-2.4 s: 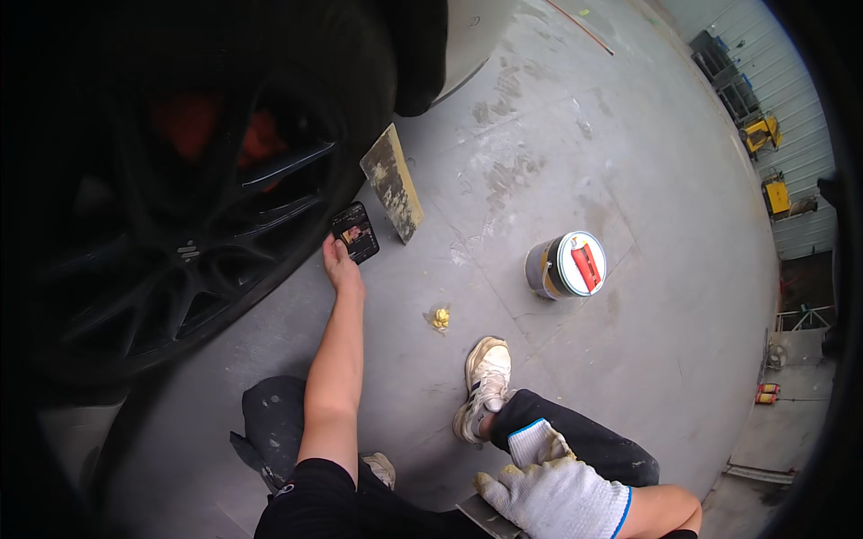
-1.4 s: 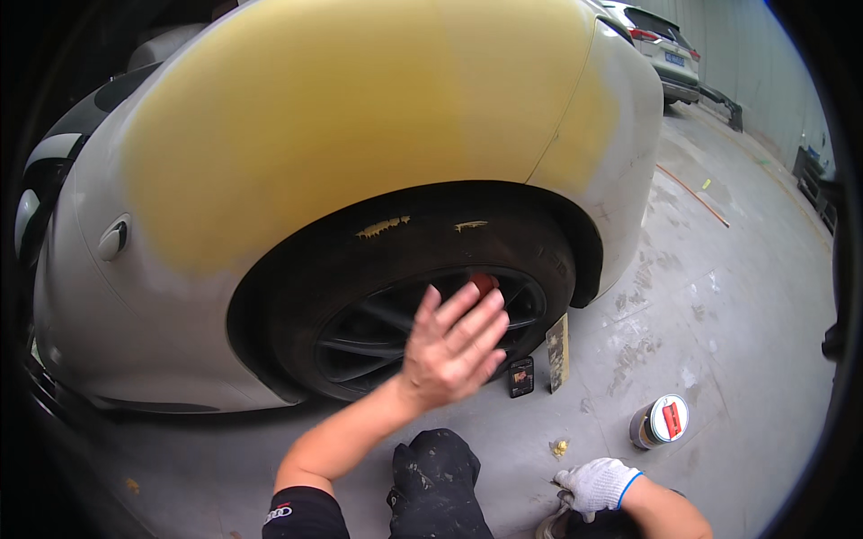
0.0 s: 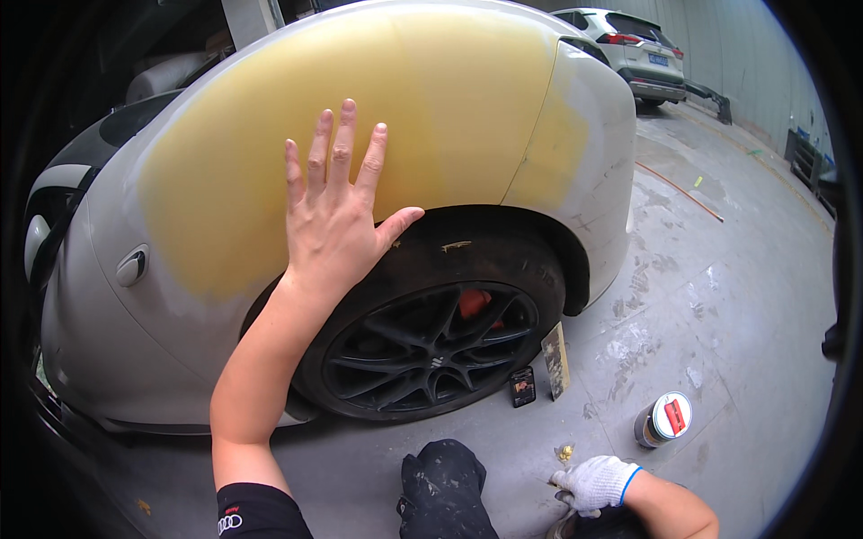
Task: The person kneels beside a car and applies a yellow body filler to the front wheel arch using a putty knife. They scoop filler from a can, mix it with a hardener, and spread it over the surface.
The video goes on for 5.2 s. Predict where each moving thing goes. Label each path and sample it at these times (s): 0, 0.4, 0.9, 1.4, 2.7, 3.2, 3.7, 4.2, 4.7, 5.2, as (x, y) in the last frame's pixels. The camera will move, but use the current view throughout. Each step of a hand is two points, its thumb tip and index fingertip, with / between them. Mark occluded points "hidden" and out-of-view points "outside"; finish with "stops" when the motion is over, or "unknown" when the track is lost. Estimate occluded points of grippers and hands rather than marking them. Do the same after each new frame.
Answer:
yellow putty spreader: hidden hidden hidden hidden (483, 479) (477, 494) (474, 486) (468, 481) (466, 466) (470, 465)
left hand: (415, 211)/(383, 130) (430, 247)/(406, 164) (460, 426)/(452, 420) (461, 470)/(448, 451) (502, 398)/(505, 399) (500, 397)/(502, 398) (498, 397)/(500, 397) (494, 397)/(495, 397) (494, 404)/(495, 405) (489, 403)/(490, 405)
right hand: (562, 499)/(557, 487) (560, 501)/(557, 486) (563, 501)/(560, 486) (565, 517)/(561, 500) (470, 484)/(471, 486) (461, 500)/(466, 500) (459, 499)/(460, 492) (453, 497)/(451, 489) (455, 468)/(461, 468) (461, 460)/(463, 452)

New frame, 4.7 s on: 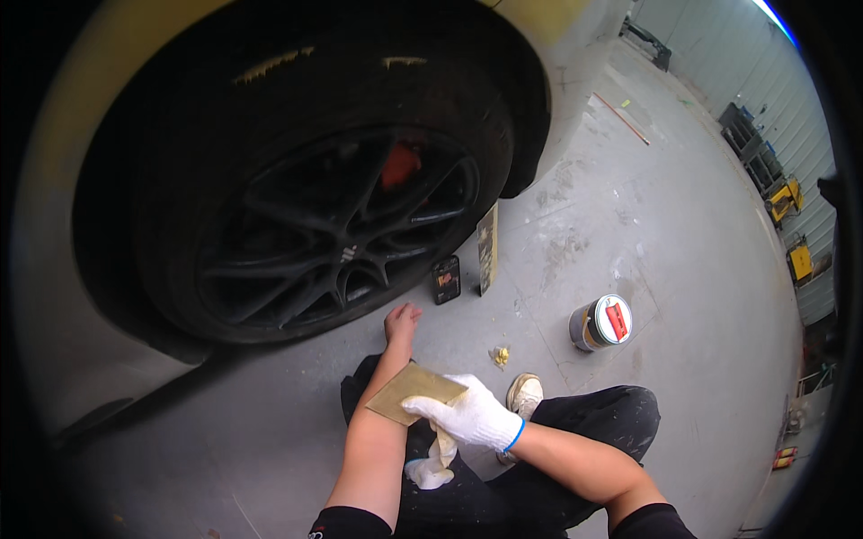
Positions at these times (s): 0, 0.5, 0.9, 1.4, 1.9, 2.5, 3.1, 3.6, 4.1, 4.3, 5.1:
yellow putty spreader: (414, 396) (415, 392) (428, 425) (509, 327) (502, 323) (529, 373) (603, 418) (579, 399) (558, 405) (570, 411) (573, 376)
left hand: (412, 303)/(412, 304) (404, 302)/(405, 303) (416, 305)/(418, 307) (429, 376)/(495, 391) (384, 359)/(382, 344) (466, 376)/(468, 378) (577, 354)/(577, 352) (560, 356)/(562, 352) (563, 318)/(579, 314) (583, 327)/(590, 331) (586, 331)/(590, 336)
right hand: (403, 403)/(406, 398) (405, 388)/(401, 375) (422, 436)/(414, 418) (531, 316)/(507, 313) (503, 324)/(501, 299) (524, 336)/(510, 356) (578, 384)/(565, 383) (566, 354)/(564, 367) (551, 374)/(554, 380) (556, 380)/(556, 391) (598, 330)/(583, 334)

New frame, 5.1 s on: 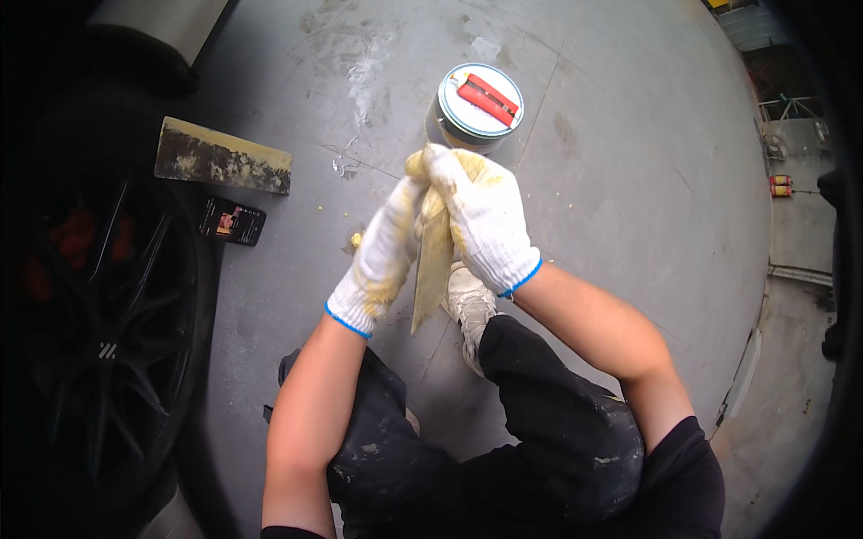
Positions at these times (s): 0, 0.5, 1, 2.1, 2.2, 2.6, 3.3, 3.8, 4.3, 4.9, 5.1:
dark metal scraper blade: (431, 269) (396, 246) (359, 189) (449, 224) (431, 219) (468, 227) (456, 139) (453, 122) (566, 271) (497, 231) (426, 231)
yellow putty spreader: (434, 263) (407, 243) (430, 230) (391, 246) (421, 290) (442, 300) (486, 103) (493, 96) (583, 267) (588, 168) (491, 93)
round white can lid: (481, 101) (481, 101) (481, 101) (481, 101) (481, 101) (481, 101) (479, 98) (488, 97) (577, 248) (576, 260) (576, 260)
red hardener tube: (485, 100) (485, 100) (485, 100) (485, 100) (485, 100) (485, 100) (469, 83) (480, 68) (547, 170) (588, 257) (588, 257)
left hand: (398, 181)/(443, 158) (366, 151)/(413, 168) (332, 152)/(363, 140) (400, 202)/(407, 207) (387, 201)/(397, 200) (441, 216)/(435, 201) (446, 118)/(440, 109) (433, 93)/(438, 93) (559, 247)/(560, 247) (482, 220)/(483, 227) (398, 220)/(406, 219)
right hand: (432, 156)/(412, 175) (416, 219)/(413, 199) (430, 252)/(427, 220) (424, 236)/(409, 211) (438, 233)/(408, 231) (439, 257)/(428, 249) (489, 113)/(499, 107) (495, 103)/(503, 97) (578, 274)/(578, 272) (596, 184)/(601, 170) (520, 107)/(504, 98)

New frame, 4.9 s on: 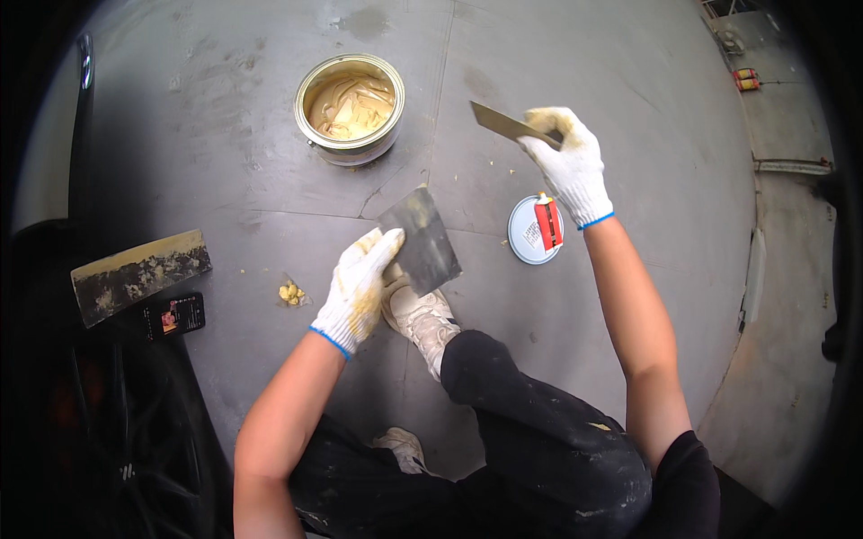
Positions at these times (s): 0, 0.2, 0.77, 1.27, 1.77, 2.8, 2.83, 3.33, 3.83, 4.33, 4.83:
dark metal scraper blade: (419, 241) (328, 282) (287, 309) (284, 279) (303, 218) (250, 235) (250, 235) (303, 201) (332, 188) (358, 199) (391, 207)
yellow putty spreader: (514, 127) (356, 85) (366, 83) (373, 81) (392, 67) (340, 102) (341, 103) (396, 78) (410, 168) (400, 161) (467, 189)
left hand: (397, 236)/(403, 241) (294, 282)/(303, 277) (244, 322)/(257, 307) (240, 293)/(253, 270) (268, 236)/(273, 220) (220, 256)/(230, 244) (218, 257)/(228, 245) (270, 219)/(277, 208) (296, 202)/(300, 201) (336, 212)/(336, 208) (367, 218)/(374, 201)
right hand: (529, 144)/(532, 124) (397, 87)/(376, 83) (359, 107)/(354, 107) (400, 77)/(376, 76) (417, 75)/(413, 55) (363, 103)/(356, 100) (363, 106)/(356, 104) (418, 89)/(408, 70) (459, 185)/(429, 174) (427, 187)/(422, 148) (481, 210)/(468, 190)

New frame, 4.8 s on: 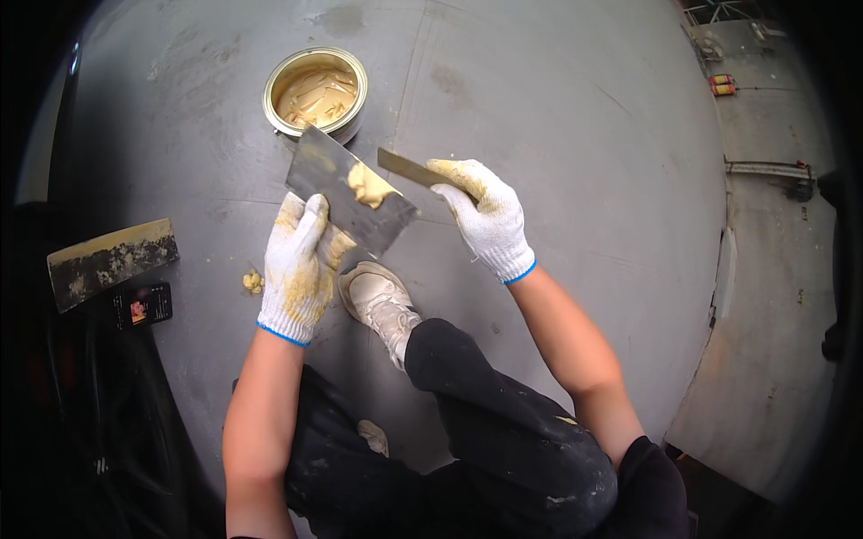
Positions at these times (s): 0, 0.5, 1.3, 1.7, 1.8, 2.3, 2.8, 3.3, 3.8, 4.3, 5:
dark metal scraper blade: (351, 193) (352, 239) (271, 210) (276, 218) (273, 236) (269, 241) (322, 186) (287, 182) stops
yellow putty spreader: (423, 174) (393, 227) (277, 169) (281, 181) (279, 198) (278, 205) (328, 132) stops
body filler can: (317, 100) (317, 100) (310, 102) (316, 128) (316, 149) stops
round white can lid: (489, 220) (491, 218) (309, 91) (315, 121) (315, 143) stops
red hardener tube: hidden (501, 211) (310, 78) (325, 120) (327, 145) (325, 146) (402, 179) (362, 208) (333, 238) (363, 239) (355, 255)
left hand: (326, 202)/(334, 187) (326, 245)/(328, 230) (243, 217)/(249, 202) (247, 228)/(252, 211) (244, 240)/(250, 222) (239, 247)/(246, 225) (291, 194)/(296, 177) (270, 208)/(264, 204) (321, 233)/(326, 249) (355, 253)/(369, 260) (339, 244)/(351, 246)
right hand: (438, 197)/(425, 177) (463, 234)/(523, 204) (301, 145)/(335, 49) (308, 184)/(351, 87) (312, 202)/(356, 105) (317, 178)/(341, 118) (387, 169)/(390, 163) (362, 195)/(359, 181) (340, 251)/(350, 263) (359, 247)/(353, 261) (348, 231)/(352, 244)

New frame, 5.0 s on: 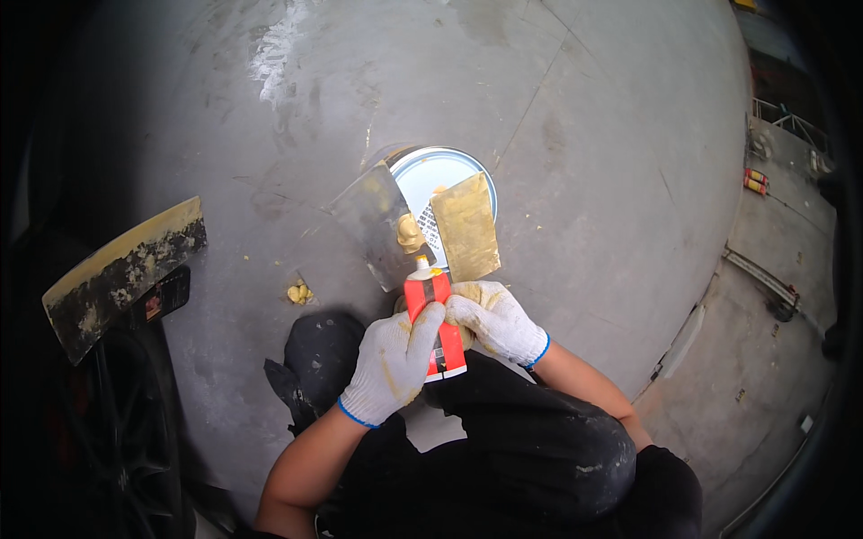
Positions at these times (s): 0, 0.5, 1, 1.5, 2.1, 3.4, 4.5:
red hardener tube: (434, 321) (429, 324) (424, 323) (423, 324) (420, 312) (418, 306) (471, 292)
left hand: (433, 322)/(434, 313) (424, 303)/(424, 314) (420, 299)/(417, 300) (415, 296)/(405, 280) (411, 285)/(404, 273) (411, 278)/(404, 270) (350, 233)/(335, 225)
right hand: (441, 307)/(438, 316) (438, 297)/(434, 306) (433, 294)/(432, 302) (435, 297)/(430, 305) (435, 290)/(436, 300) (432, 288)/(437, 296) (485, 278)/(483, 276)

